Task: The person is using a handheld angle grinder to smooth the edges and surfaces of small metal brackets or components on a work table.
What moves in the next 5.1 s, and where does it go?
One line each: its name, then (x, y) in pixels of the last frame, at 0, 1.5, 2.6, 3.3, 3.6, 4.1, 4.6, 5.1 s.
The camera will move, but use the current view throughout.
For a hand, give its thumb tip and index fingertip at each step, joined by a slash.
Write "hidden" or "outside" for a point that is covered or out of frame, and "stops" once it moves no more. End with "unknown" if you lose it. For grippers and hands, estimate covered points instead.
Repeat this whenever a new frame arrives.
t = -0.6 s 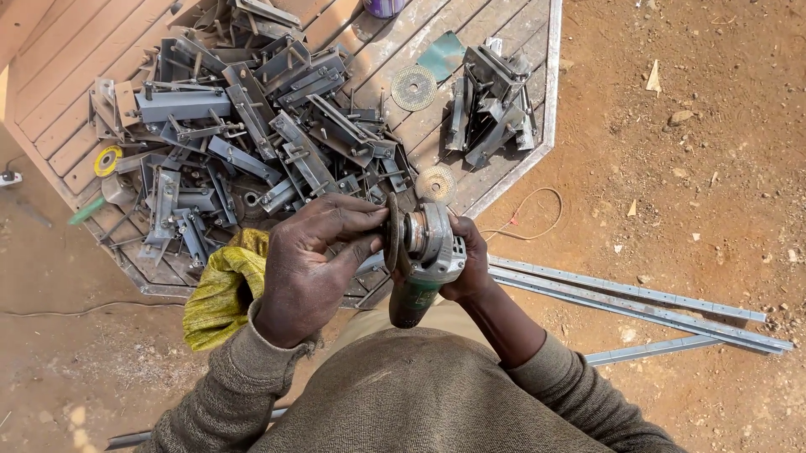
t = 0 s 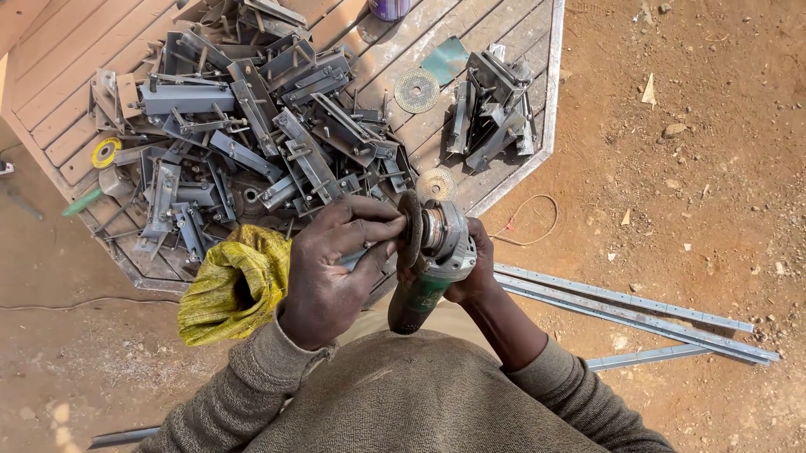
green and grey angle grinder: (429, 267) (407, 292) (390, 280) (405, 275) (404, 275) (409, 273) (401, 276) (392, 275)
left hand: (399, 234)/(406, 221) (320, 204)/(390, 211) (329, 197)/(374, 203) (332, 209)/(375, 183) (328, 224)/(368, 179) (320, 240)/(365, 213) (342, 236)/(378, 183) (346, 217)/(365, 206)
right hand: (451, 215)/(424, 223) (425, 254)/(407, 249) (399, 245)/(379, 228) (434, 241)/(406, 213) (441, 243)/(412, 214) (452, 231)/(426, 230) (436, 234)/(409, 227) (407, 233)/(383, 233)

